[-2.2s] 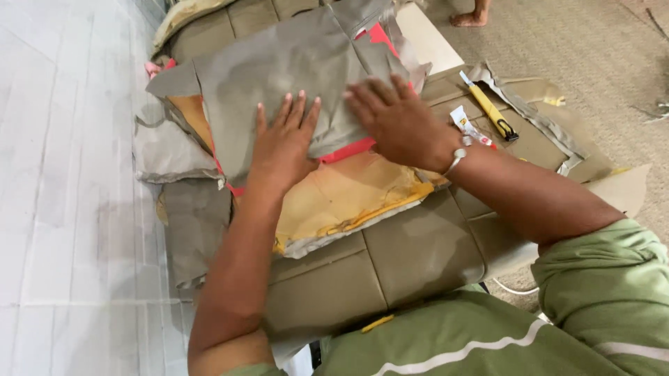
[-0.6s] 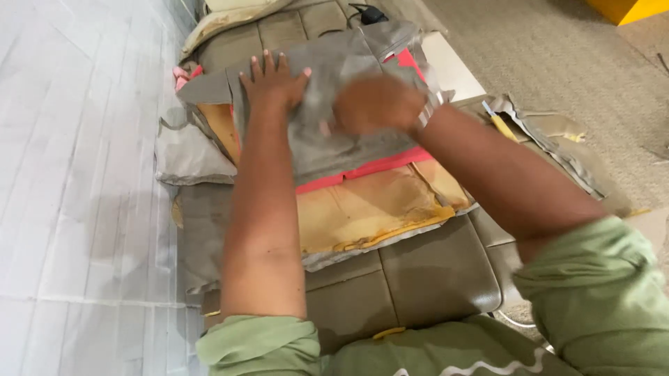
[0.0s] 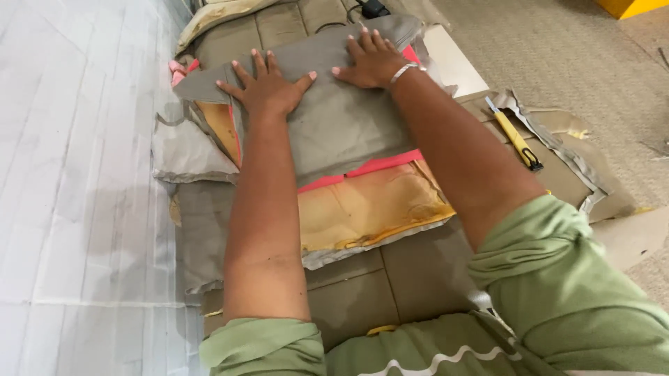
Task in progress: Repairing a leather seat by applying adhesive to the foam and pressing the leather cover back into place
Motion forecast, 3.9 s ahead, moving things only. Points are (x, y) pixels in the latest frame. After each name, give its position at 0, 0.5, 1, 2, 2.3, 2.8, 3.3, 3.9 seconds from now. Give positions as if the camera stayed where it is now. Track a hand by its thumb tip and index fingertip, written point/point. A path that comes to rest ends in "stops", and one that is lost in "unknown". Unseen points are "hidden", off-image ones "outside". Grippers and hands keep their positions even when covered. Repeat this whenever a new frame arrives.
left hand: (315, 72)/(266, 53) (316, 73)/(269, 49) (379, 152)/(375, 107) (300, 169)/(285, 168) (287, 146)/(273, 159) (361, 146)/(351, 112) (368, 152)/(355, 114) (368, 152)/(355, 114)
right hand: (329, 70)/(347, 36) (356, 123)/(355, 87) (387, 187)/(392, 142) (373, 120)/(386, 116) (371, 114)/(390, 117) (371, 117)/(381, 118) (387, 116)/(415, 115) (420, 108)/(428, 108)

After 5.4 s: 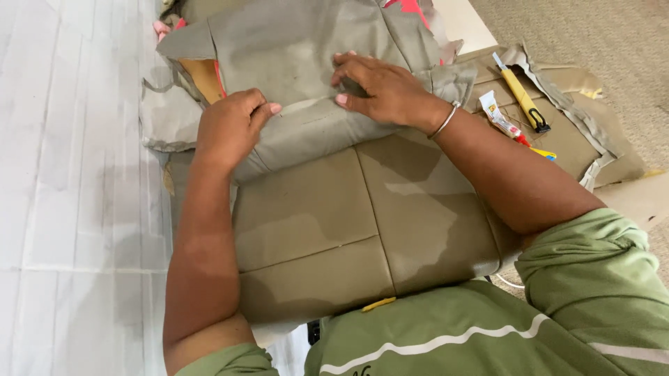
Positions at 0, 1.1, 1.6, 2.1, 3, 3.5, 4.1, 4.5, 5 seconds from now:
grey leather seat cover: (305, 84) (312, 77) (312, 78) (312, 73) (314, 77) (314, 74) stops
left hand: (276, 105)/(259, 116) (337, 43)/(322, 30) (323, 48)/(308, 29) (336, 48)/(318, 25) (373, 93)/(376, 81) (380, 86)/(372, 86) (377, 80)/(369, 86) stops
right hand: (340, 100)/(337, 84) (351, 80)/(347, 76) (340, 55)/(346, 34) (374, 55)/(365, 29) (438, 75)/(443, 66) (432, 58)/(437, 58) (433, 61)/(438, 62) (460, 61)/(470, 61) (519, 74)/(505, 69)

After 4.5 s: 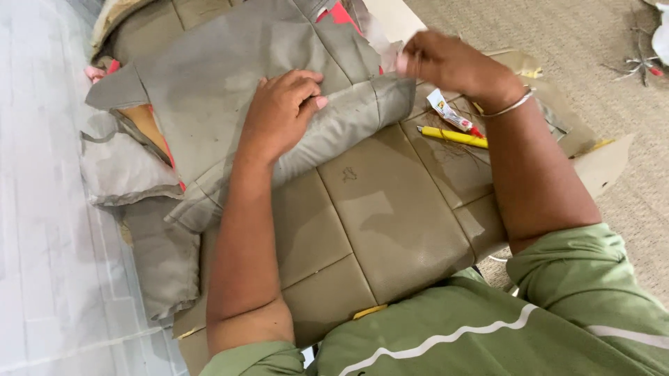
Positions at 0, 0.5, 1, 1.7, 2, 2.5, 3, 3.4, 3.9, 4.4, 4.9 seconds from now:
grey leather seat cover: (256, 99) (255, 102) (253, 102) (255, 104) (253, 102) (251, 102) (249, 108) (248, 114) (246, 115) (246, 114) (247, 109)
left hand: (320, 100)/(314, 105) (319, 98)/(313, 107) (319, 100)/(314, 105) (302, 112)/(283, 106) (285, 128)/(266, 134) (283, 132)/(261, 132) (253, 150)/(230, 161) (251, 143)/(230, 156) (211, 171)/(195, 181) (201, 162)/(144, 178) (263, 118)/(249, 105)
right hand: (399, 69)/(410, 66) (458, 72)/(444, 69) (398, 119)/(394, 116) (311, 110)/(334, 95) (312, 113)/(299, 100) (291, 122)/(291, 118) (293, 117)/(298, 111) (286, 117)/(263, 112) (278, 143)/(262, 135) (276, 141)/(262, 135) (277, 142)/(271, 135)

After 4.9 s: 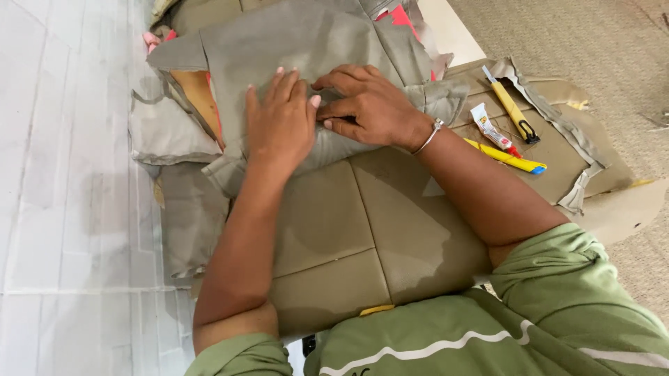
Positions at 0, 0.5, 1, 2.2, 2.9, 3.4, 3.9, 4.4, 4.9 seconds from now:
left hand: (314, 100)/(301, 86) (311, 99)/(300, 76) (323, 97)/(312, 71) (341, 98)/(334, 75) (341, 96)/(333, 74) (333, 96)/(310, 71) (311, 92)/(292, 69) (292, 88)/(266, 69) (290, 83)/(261, 68)
right hand: (325, 124)/(319, 117) (328, 103)/(324, 73) (334, 95)/(342, 70) (360, 83)/(355, 49) (372, 66)/(372, 35) (345, 84)/(345, 55) (344, 85)/(345, 53) (334, 92)/(334, 62) (332, 93)/(331, 68)

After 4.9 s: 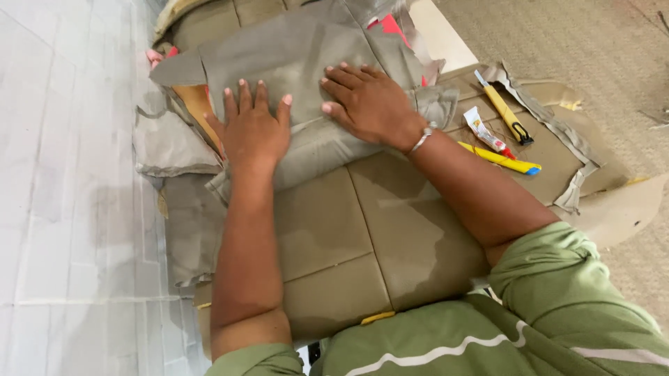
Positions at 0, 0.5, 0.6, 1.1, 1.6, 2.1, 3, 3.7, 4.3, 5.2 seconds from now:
left hand: (287, 98)/(259, 85) (285, 97)/(259, 85) (285, 97)/(259, 86) (290, 101)/(273, 87) (265, 97)/(259, 89) (254, 100)/(219, 89) (313, 100)/(295, 81) (312, 105)/(294, 86) (312, 101)/(295, 88) (314, 172)/(301, 95)
right hand: (328, 106)/(326, 82) (341, 97)/(348, 64) (342, 95)/(350, 63) (363, 84)/(365, 52) (378, 53)/(380, 33) (388, 52)/(396, 27) (336, 96)/(334, 84) (336, 94)/(344, 75) (324, 113)/(331, 89) (380, 176)/(386, 165)

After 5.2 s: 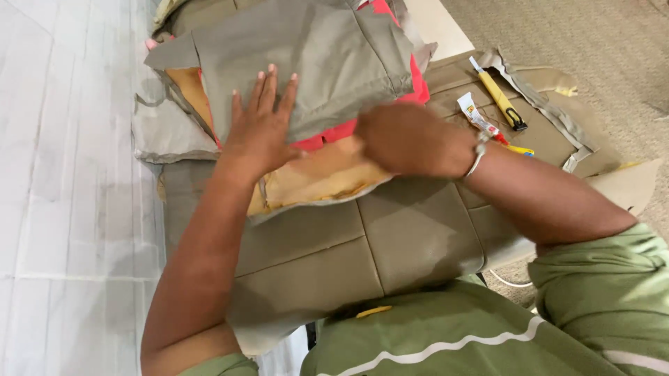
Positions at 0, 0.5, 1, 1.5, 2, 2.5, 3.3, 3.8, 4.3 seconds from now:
grey leather seat cover: (298, 89) (299, 58) (293, 47) (293, 60) (293, 57) (293, 64) (288, 69) (283, 74) (284, 75)
left hand: (306, 155)/(293, 77) (244, 93)/(255, 64) (201, 43)/(189, 46) (213, 75)/(208, 80) (198, 81)/(188, 66) (337, 55)/(323, 64) (335, 63)/(330, 82) (328, 89)/(327, 61) (332, 96)/(328, 71)
right hand: (371, 157)/(378, 148) (384, 44)/(389, 35) unknown

